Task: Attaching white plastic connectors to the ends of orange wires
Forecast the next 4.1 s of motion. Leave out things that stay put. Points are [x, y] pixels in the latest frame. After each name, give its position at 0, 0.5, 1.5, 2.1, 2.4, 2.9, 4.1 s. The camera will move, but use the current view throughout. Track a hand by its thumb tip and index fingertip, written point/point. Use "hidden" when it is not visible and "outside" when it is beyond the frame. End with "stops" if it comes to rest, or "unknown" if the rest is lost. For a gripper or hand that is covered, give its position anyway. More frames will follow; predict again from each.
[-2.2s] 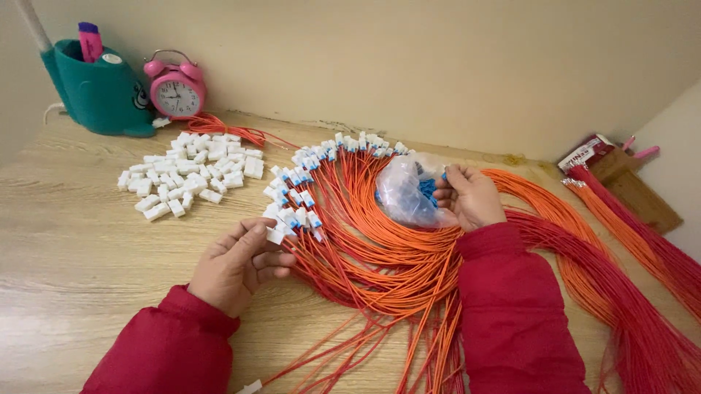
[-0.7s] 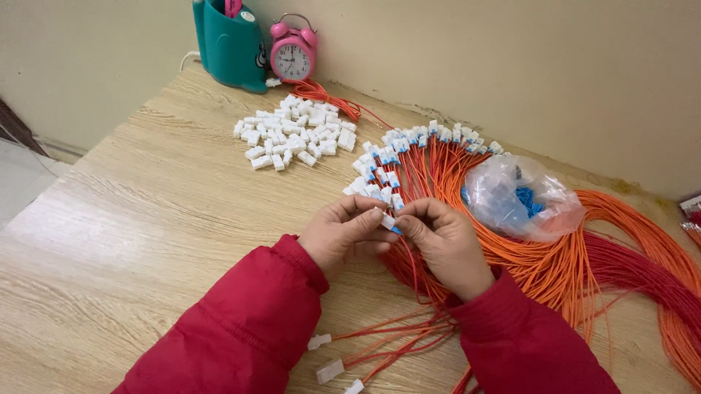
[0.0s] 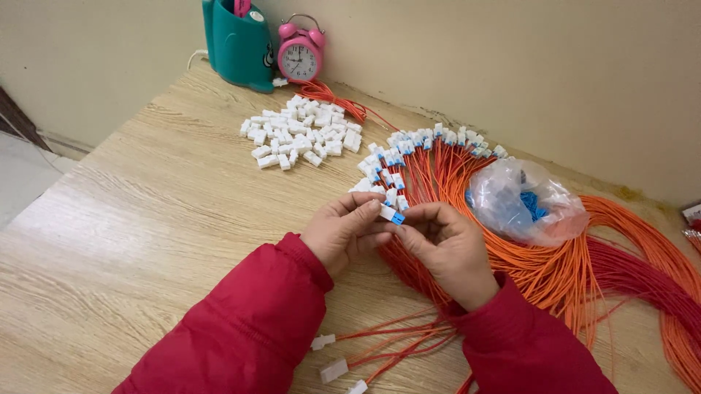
wire pair with white connector: [388, 213] [387, 212] [376, 194] hidden hidden hidden hidden
wire pair with white connector: [323, 341] [323, 341] [325, 339] [373, 213] [369, 216] [366, 213] [383, 219]
small blue clip: [398, 219] [396, 217] [387, 203] hidden hidden hidden hidden
left hand: [378, 204]/[383, 200] [378, 204]/[383, 200] [369, 195]/[369, 178] [365, 191]/[385, 196] [368, 206]/[374, 198] [366, 201]/[375, 197] [380, 201]/[388, 205]
right hand: [398, 228]/[405, 210] [399, 224]/[401, 212] [369, 345]/[368, 327] [392, 247]/[391, 247] [492, 177]/[492, 171] [519, 223]/[521, 214] [397, 230]/[396, 225]

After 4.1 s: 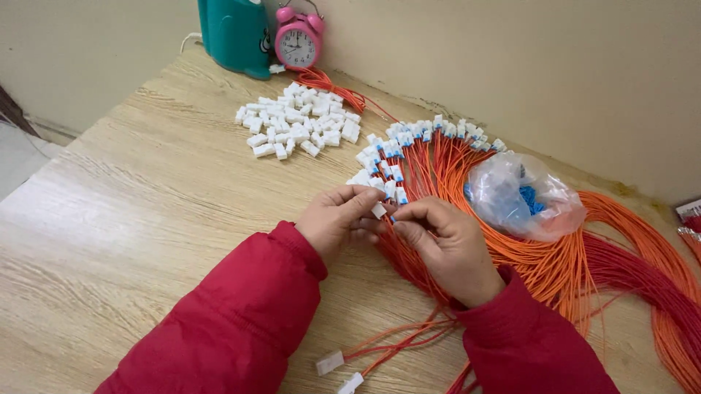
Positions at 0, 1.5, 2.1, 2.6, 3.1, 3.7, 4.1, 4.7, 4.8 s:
wire pair with white connector: [379, 210] [382, 210] [383, 211] [388, 215] [388, 214] [374, 189] hidden hidden hidden
wire pair with white connector: [330, 362] [330, 362] [330, 362] [330, 362] [330, 362] [331, 358] [378, 215] [378, 209] [378, 209]
small blue clip: [392, 220] [388, 220] [387, 219] [393, 221] [390, 218] [381, 194] hidden hidden hidden
left hand: [377, 192]/[384, 195] [379, 198]/[380, 197] [379, 199]/[380, 197] [384, 204]/[384, 201] [384, 202]/[383, 200] [375, 191]/[375, 172] [379, 196]/[385, 194] [371, 203]/[384, 191] [373, 203]/[386, 192]
right hand: [394, 222]/[392, 216] [392, 226]/[384, 221] [390, 226]/[385, 221] [392, 227]/[395, 214] [395, 216]/[397, 209] [369, 345]/[378, 330] [405, 242]/[402, 236] [520, 209]/[524, 204] [518, 214]/[521, 207]

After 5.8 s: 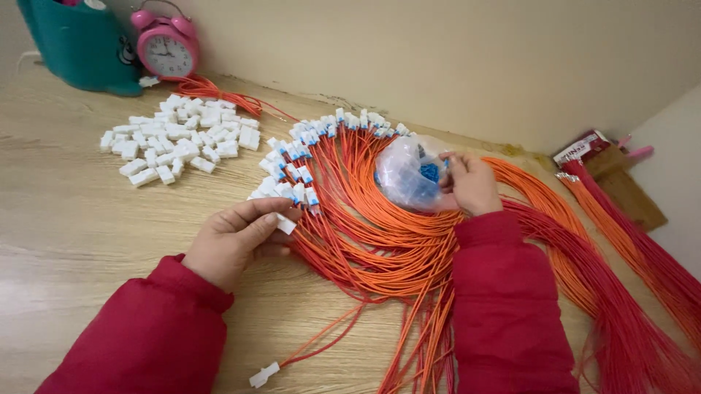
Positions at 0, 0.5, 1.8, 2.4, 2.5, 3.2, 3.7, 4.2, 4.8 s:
wire pair with white connector: [264, 374] [264, 374] [264, 374] [264, 374] [264, 374] [264, 374] [256, 346] [289, 211] [286, 221]
small blue clip: [447, 163] [333, 215] [307, 225] [304, 222] [304, 220] [301, 220] [297, 217] hidden hidden
left hand: [275, 219]/[289, 204] [285, 215]/[296, 201] [288, 214]/[296, 204] [283, 210]/[292, 200] [283, 210]/[292, 199] [291, 213]/[298, 199] [287, 210]/[295, 191] [284, 206]/[297, 199] [283, 220]/[290, 204]
right hand: [453, 159]/[442, 158] [340, 212]/[324, 198] [299, 236]/[314, 220] [297, 238]/[307, 216] [300, 232]/[306, 213] [300, 225]/[302, 213] [297, 346]/[301, 315] [317, 237]/[316, 237] [457, 173]/[454, 163]

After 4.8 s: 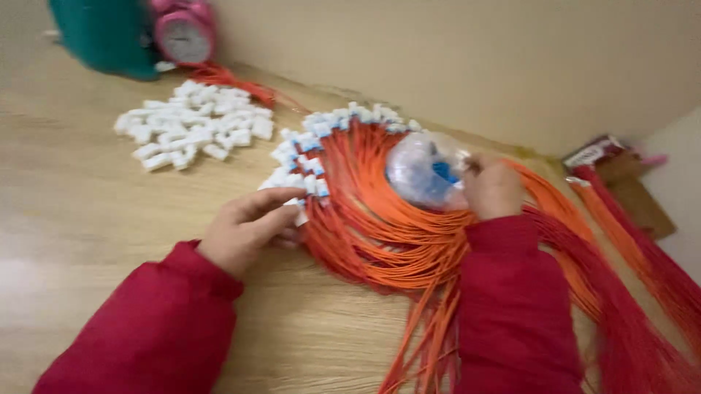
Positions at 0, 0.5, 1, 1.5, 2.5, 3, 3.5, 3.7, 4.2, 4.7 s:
wire pair with white connector: [299, 213] [303, 210] [300, 212] [299, 214] [287, 220] [284, 222] [287, 224] [288, 229] [288, 228] [292, 223]
small blue clip: hidden hidden hidden [455, 166] [325, 212] [321, 220] [322, 221] [322, 224] [322, 224] [316, 217]
right hand: [469, 173]/[465, 163] [440, 192]/[437, 184] [456, 166]/[456, 167] [454, 169]/[455, 161] [321, 221]/[324, 202] [314, 229]/[320, 212] [314, 229]/[324, 213] [316, 232]/[325, 218] [323, 224]/[330, 211] [314, 221]/[321, 204]

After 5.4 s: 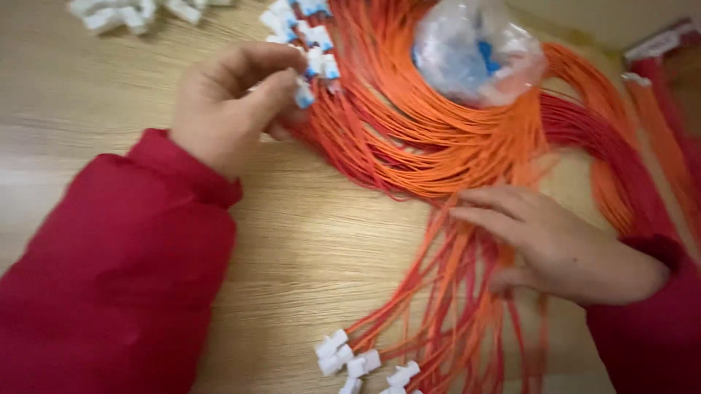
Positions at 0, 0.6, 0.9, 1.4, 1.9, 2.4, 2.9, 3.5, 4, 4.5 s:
wire pair with white connector: [301, 92] [295, 76] [293, 75] [301, 82] hidden hidden hidden hidden hidden hidden
bundle of orange wires with white connectors: [455, 301] [455, 301] [455, 301] [444, 312] [438, 292] [475, 299] [434, 220] [357, 162] [341, 192] [341, 192]
left hand: [294, 78]/[299, 61] [281, 70]/[279, 46] [284, 74]/[292, 45] [292, 75]/[294, 59] [318, 115]/[331, 106] [316, 115]/[328, 106] [286, 62]/[326, 86] [235, 21]/[293, 40] [272, 91]/[284, 72] [270, 88]/[288, 80]
right hand: [488, 293]/[454, 212] [546, 320]/[564, 265] [547, 380]/[575, 351] [512, 377]/[466, 345] [406, 390]/[369, 290] [426, 384]/[419, 346] [449, 322]/[376, 242] [296, 178]/[309, 89] [457, 44]/[450, 31] [465, 61]/[471, 54]

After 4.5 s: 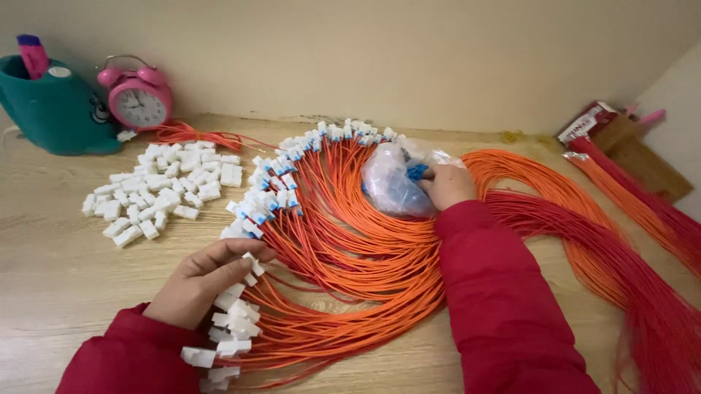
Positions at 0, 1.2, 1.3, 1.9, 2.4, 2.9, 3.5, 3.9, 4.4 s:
wire pair with white connector: [254, 264] [269, 254] [270, 254] [262, 261] [264, 263] [263, 264] [266, 261] [266, 261] [314, 210]
small blue clip: hidden [275, 265] [276, 265] [265, 275] [263, 274] [263, 278] [273, 265] [271, 264] [319, 214]
left hand: [249, 263]/[264, 250] [255, 249]/[262, 242] [255, 249]/[262, 244] [256, 242]/[258, 247] [260, 244]/[260, 249] [260, 243]/[260, 249] [263, 244]/[262, 248] [261, 243]/[262, 247] [256, 239]/[261, 238]
right hand: [418, 185]/[423, 178] [273, 269]/[267, 259] [273, 271]/[270, 262] [263, 289]/[260, 287] [261, 287]/[261, 287] [263, 282]/[255, 281] [266, 268]/[264, 254] [261, 273]/[259, 254] [308, 235]/[314, 215]

